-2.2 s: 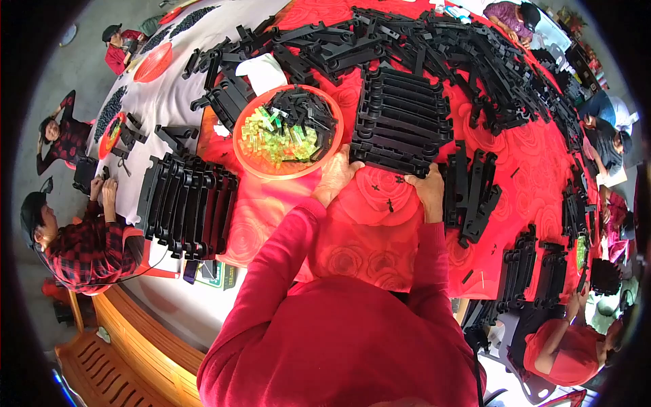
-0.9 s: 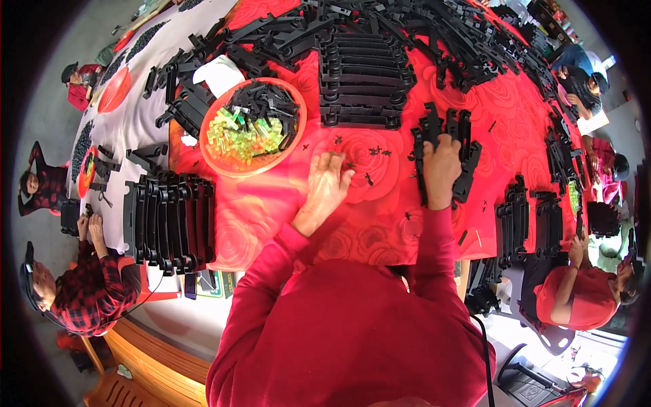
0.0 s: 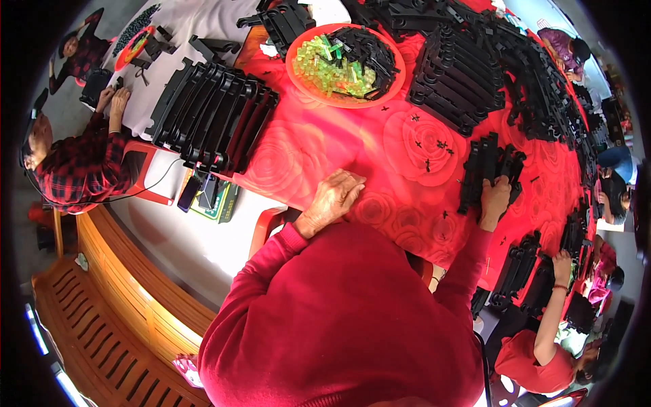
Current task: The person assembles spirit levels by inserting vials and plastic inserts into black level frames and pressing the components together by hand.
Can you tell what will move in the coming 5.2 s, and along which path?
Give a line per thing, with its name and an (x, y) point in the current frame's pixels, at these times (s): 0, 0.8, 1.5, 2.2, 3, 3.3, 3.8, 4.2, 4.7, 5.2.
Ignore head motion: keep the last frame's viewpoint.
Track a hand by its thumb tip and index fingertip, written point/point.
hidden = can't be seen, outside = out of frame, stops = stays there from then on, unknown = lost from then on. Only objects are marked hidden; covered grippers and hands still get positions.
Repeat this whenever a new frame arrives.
black level frame: (471, 178) (382, 150) (321, 150) (318, 140) (321, 151) (318, 150) (314, 152) (316, 151) (313, 152) (309, 151)
green bubble vial: hidden hidden hidden hidden hidden hidden hidden (351, 48) (331, 151) (325, 152)
thin metal pin tool: hidden (427, 182) (376, 150) hidden hidden (398, 103) (382, 120) (370, 134) (354, 152) (342, 157)
left hand: (362, 187)/(361, 182) (315, 176)/(314, 168) (306, 160)/(297, 134) (294, 147)/(289, 145) (317, 168)/(307, 152) (319, 167)/(309, 151) (319, 168)/(309, 152) (319, 165)/(309, 149) (312, 171)/(296, 148) (319, 173)/(314, 155)
right hand: (488, 180)/(498, 181) (421, 175)/(425, 174) (370, 151)/(371, 144) (362, 141)/(361, 131) (386, 120)/(380, 117) (381, 101)/(380, 96) (343, 51)/(351, 41) (353, 49)/(357, 43) (341, 149)/(344, 145) (332, 152)/(334, 148)

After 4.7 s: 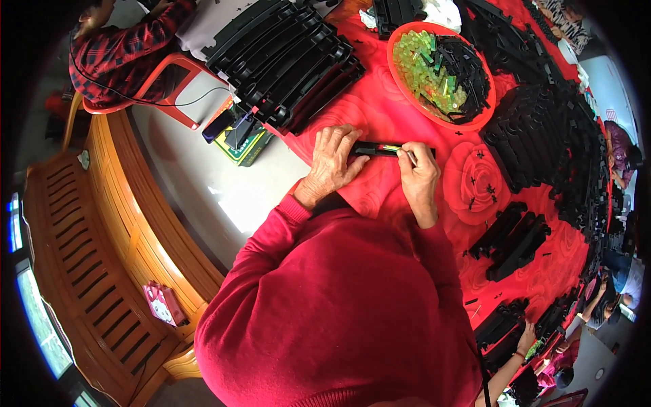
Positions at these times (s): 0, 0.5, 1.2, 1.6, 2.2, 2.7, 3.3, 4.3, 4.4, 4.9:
black level frame: (384, 150) (383, 148) (382, 150) (381, 149) (383, 149) (377, 149) (377, 149) (381, 151) (388, 153) (402, 186)
green bubble vial: (392, 149) (384, 147) (382, 151) (381, 150) (384, 147) (378, 149) (377, 149) (381, 148) (388, 150) (395, 174)
thin metal pin tool: (413, 160) (399, 159) hidden hidden hidden hidden hidden (443, 174) (441, 190) hidden
left hand: (364, 160)/(360, 132) (370, 165)/(374, 146) (368, 160)/(375, 146) (366, 158)/(371, 147) (363, 158)/(358, 132) (363, 159)/(360, 137) (363, 159)/(360, 138) (359, 163)/(354, 145) (364, 167)/(358, 149) (381, 186)/(372, 158)
right hand: (401, 151)/(406, 148) (391, 150)/(395, 147) (384, 161)/(389, 146) (388, 161)/(389, 148) (441, 140)/(430, 130) (401, 124)/(388, 123) (402, 123)/(391, 122) (467, 151)/(466, 142) (469, 161)/(469, 152) (430, 205)/(443, 176)

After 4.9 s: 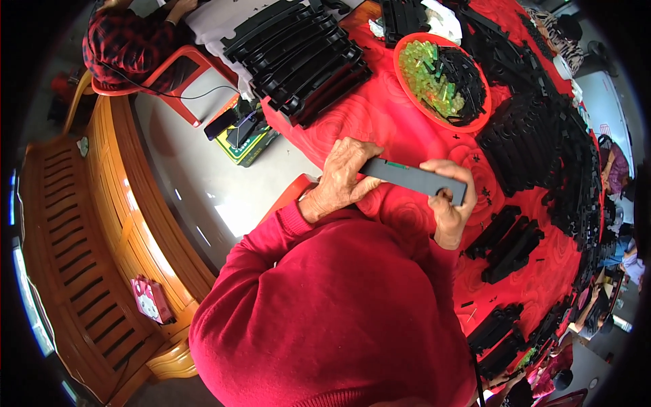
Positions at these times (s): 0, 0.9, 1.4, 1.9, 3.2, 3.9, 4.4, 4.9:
black level frame: (405, 177) (385, 176) (408, 166) (376, 144) stops
green bubble vial: (399, 166) (385, 173) (417, 162) (376, 142) stops
black plastic insert: hidden hidden hidden hidden hidden (435, 142) (395, 181) (392, 182)
thin metal pin tool: hidden hidden (412, 206) hidden hidden (452, 148) (419, 184) (416, 181)
left hand: (384, 179)/(376, 151) (370, 146)/(360, 131) (388, 162)/(393, 144) (367, 147)/(356, 141) (366, 155)/(363, 136) (387, 157)/(386, 144) (390, 188)/(389, 178) (372, 193)/(382, 181)
right hand: (432, 193)/(443, 168) (407, 219)/(421, 209) (443, 194)/(447, 164) (420, 174)/(416, 164) (470, 104)/(474, 104) (435, 144)/(435, 144) (401, 178)/(400, 175) (402, 179)/(402, 183)

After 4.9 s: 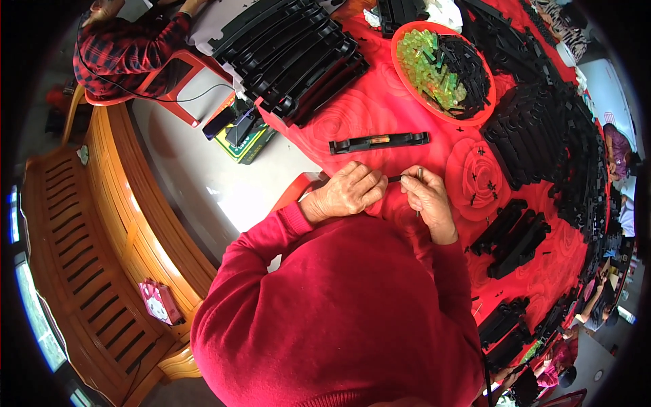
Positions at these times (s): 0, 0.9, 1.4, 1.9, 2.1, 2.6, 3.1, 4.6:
black plastic insert: (394, 179) (379, 142) (380, 142) (377, 143) (377, 143) (377, 143) (378, 143) (386, 139)
thin metal pin tool: (419, 177) (413, 138) (409, 140) (404, 142) (403, 143) (404, 145) (405, 145) (445, 154)
left hand: (373, 191)/(383, 179) (349, 158)/(357, 144) (357, 159)/(368, 143) (357, 159)/(368, 145) (356, 160)/(368, 146) (355, 158)/(369, 142) (358, 159)/(370, 144) (367, 153)/(383, 139)
right hand: (405, 176)/(405, 179) (393, 140)/(396, 144) (392, 139)/(396, 144) (390, 140)/(395, 146) (390, 141)/(396, 147) (390, 141)/(395, 146) (390, 142)/(395, 146) (460, 138)/(429, 131)

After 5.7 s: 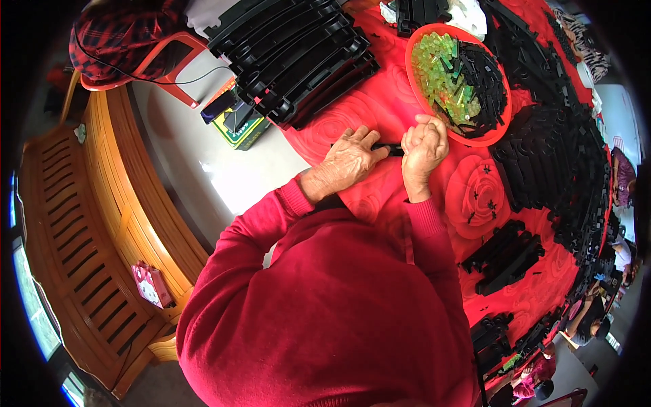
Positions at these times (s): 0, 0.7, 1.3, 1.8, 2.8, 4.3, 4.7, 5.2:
black level frame: (392, 150) (389, 149) (396, 168) (402, 177) (504, 177) hidden hidden hidden
black level frame: (491, 245) (491, 245) (491, 245) (491, 245) (491, 245) (495, 206) (397, 143) (398, 145)
thin metal pin tool: hidden (423, 168) (438, 203) hidden hidden (482, 246) (485, 202) (483, 148)
left hand: (374, 163)/(383, 152) (371, 156)/(382, 146) (378, 176)/(391, 170) (384, 183)/(402, 175) (384, 179)/(392, 173) (384, 185)/(393, 178) (359, 159)/(367, 148) (372, 145)/(378, 124)
right hand: (429, 125)/(420, 118) (416, 147)/(418, 140) (405, 184)/(406, 176) (405, 191)/(407, 187) (512, 187)/(515, 188) (489, 232)/(494, 230) (414, 159)/(413, 153) (477, 134)/(479, 131)

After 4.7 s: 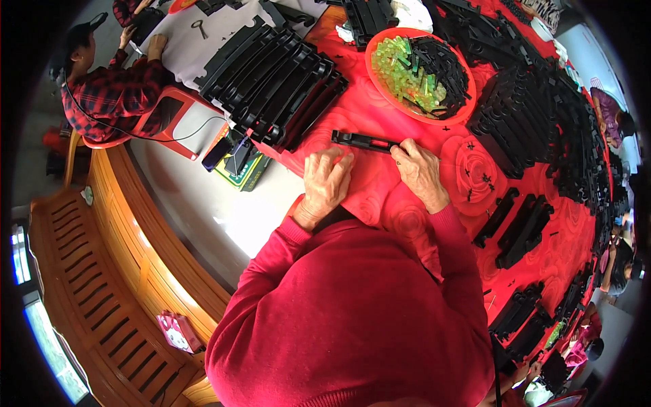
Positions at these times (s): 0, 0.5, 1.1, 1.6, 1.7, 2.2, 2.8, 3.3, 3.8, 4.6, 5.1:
black level frame: (378, 144) (379, 145) (376, 146) (377, 154) (379, 159) (378, 160) (377, 159) (379, 158) (380, 159) (379, 160) (372, 161)
green bubble vial: hidden hidden hidden (420, 129) (410, 150) (383, 159) (382, 161) (381, 162) (382, 157) (383, 161) (377, 159)
thin metal pin tool: (474, 173) (456, 125) (451, 128) (445, 131) (438, 153) (406, 166) (397, 169) hidden hidden hidden hidden
left hand: (349, 167)/(352, 154) (359, 154)/(358, 134) (362, 157)/(360, 138) (363, 169)/(360, 147) (364, 175)/(360, 152) (365, 180)/(366, 165) (367, 176)/(377, 159) (368, 176)/(374, 161) (369, 172)/(382, 157) (367, 175)/(374, 163) (367, 174)/(362, 157)
right hand: (398, 156)/(396, 150) (447, 115)/(448, 111) (405, 101)/(401, 95) (425, 118)/(429, 113) (415, 138)/(421, 138) (392, 154)/(398, 158) (389, 159)/(393, 155) (388, 170)/(386, 159) (429, 148)/(418, 146) (401, 132)/(390, 130) (396, 132)/(385, 131)

